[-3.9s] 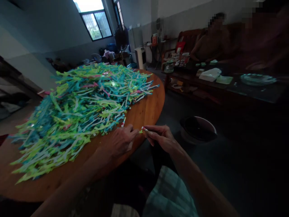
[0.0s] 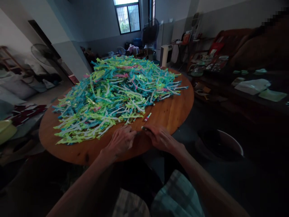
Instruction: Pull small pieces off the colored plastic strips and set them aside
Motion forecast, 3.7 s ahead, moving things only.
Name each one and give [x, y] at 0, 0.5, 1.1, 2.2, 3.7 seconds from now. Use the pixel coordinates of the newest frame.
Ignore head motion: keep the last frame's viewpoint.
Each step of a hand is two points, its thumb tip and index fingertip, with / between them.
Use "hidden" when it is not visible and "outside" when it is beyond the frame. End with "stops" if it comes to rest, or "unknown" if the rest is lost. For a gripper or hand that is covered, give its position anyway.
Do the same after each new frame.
small yellowish plastic piece: [143, 128] [139, 132] [139, 134] hidden hidden
small pink-tipped plastic piece: [148, 117] [148, 117] [148, 117] hidden [140, 124]
left hand: [131, 135]/[134, 136] [133, 136]/[133, 138] [132, 137]/[133, 140] [77, 163]/[77, 153] [130, 135]/[133, 136]
right hand: [147, 131]/[142, 129] [144, 135]/[138, 132] [143, 138]/[138, 135] [133, 123]/[126, 119] [145, 127]/[141, 127]

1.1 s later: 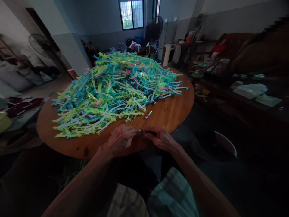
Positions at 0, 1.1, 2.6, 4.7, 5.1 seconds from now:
small pink-tipped plastic piece: [148, 115] hidden [141, 121] hidden hidden
left hand: [132, 133]/[133, 137] [77, 156]/[77, 146] [130, 131]/[133, 133] [92, 149]/[90, 140] [117, 121]/[118, 120]
right hand: [144, 135]/[139, 131] [133, 119]/[127, 116] [146, 124]/[142, 124] [144, 117]/[140, 114] [130, 140]/[131, 147]

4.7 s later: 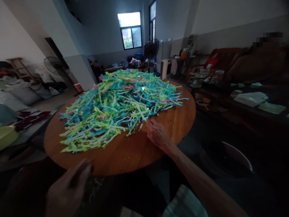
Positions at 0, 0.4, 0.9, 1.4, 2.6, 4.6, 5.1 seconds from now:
lime green plastic strip: hidden [127, 142] [131, 139] [135, 142] [137, 144] hidden hidden
pale green plastic strip: hidden hidden hidden hidden hidden [130, 132] [134, 138]
small pink-tipped plastic piece: [140, 127] [140, 127] [140, 132] [140, 140] [141, 143] hidden hidden
left hand: [100, 165]/[97, 155] [124, 135]/[125, 133] [130, 142]/[133, 144] [134, 145]/[135, 148] [135, 147]/[138, 146] [82, 171]/[81, 160] [131, 145]/[133, 138]
right hand: [149, 129]/[144, 126] [137, 154]/[138, 161] [141, 129]/[141, 128] [144, 146]/[139, 144] [146, 149]/[140, 142] [135, 137]/[132, 136] [140, 137]/[139, 135]

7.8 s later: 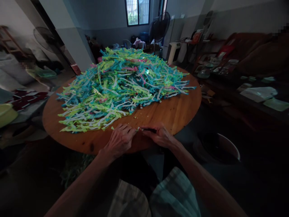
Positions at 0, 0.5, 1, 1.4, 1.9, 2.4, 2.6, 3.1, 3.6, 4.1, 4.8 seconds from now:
teal plastic strip: hidden hidden hidden hidden hidden [134, 122] [137, 123] [138, 125] [139, 126] stops
left hand: [132, 132]/[133, 135] [127, 135]/[132, 139] [74, 147]/[77, 135] [126, 110]/[130, 107] [130, 104]/[130, 107] [129, 126]/[135, 123] [135, 126]/[139, 123] [137, 128]/[140, 128] [136, 128]/[136, 132] [134, 129]/[134, 133] [133, 130]/[133, 133]
right hand: [142, 132]/[138, 129] [142, 138]/[136, 139] [139, 111]/[140, 113] [146, 117]/[148, 118] [147, 123]/[144, 121] [143, 121]/[141, 123] [143, 122]/[139, 123] [144, 126]/[141, 124] [144, 127]/[141, 125] [142, 128]/[140, 125] [143, 130]/[139, 127]

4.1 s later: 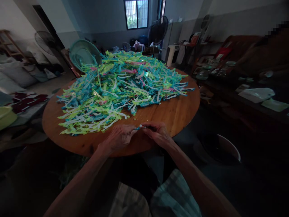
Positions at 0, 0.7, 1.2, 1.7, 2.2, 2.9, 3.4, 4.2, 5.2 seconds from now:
teal plastic strip: [137, 128] [137, 129] [136, 135] [136, 133] [137, 134] [115, 138] hidden hidden hidden
left hand: [133, 130]/[134, 134] [133, 131]/[132, 135] [128, 135]/[131, 139] [132, 134]/[131, 136] [132, 134]/[130, 140] [108, 144]/[114, 140] [101, 125]/[102, 119] [131, 102]/[131, 103] [123, 123]/[123, 128]
right hand: [142, 129]/[139, 126] [142, 131]/[139, 128] [143, 137]/[138, 135] [141, 135]/[138, 133] [142, 136]/[139, 136] [136, 124]/[134, 124] [132, 117]/[131, 114] [140, 127]/[140, 120] [131, 136]/[133, 132]

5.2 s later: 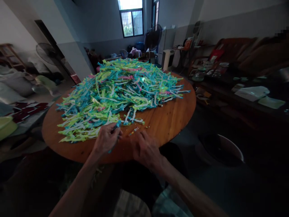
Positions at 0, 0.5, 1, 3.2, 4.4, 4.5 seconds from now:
teal plastic strip: [116, 128] [121, 134] [131, 135] hidden hidden hidden
left hand: [122, 129]/[122, 133] [122, 135]/[125, 138] [130, 138]/[130, 143] [123, 127]/[123, 118] [132, 100]/[133, 95] [131, 100]/[132, 95]
right hand: [130, 141]/[132, 137] [133, 134]/[130, 135] [136, 132]/[133, 133] [134, 116]/[134, 115] [153, 106]/[154, 104] [152, 107]/[154, 106]

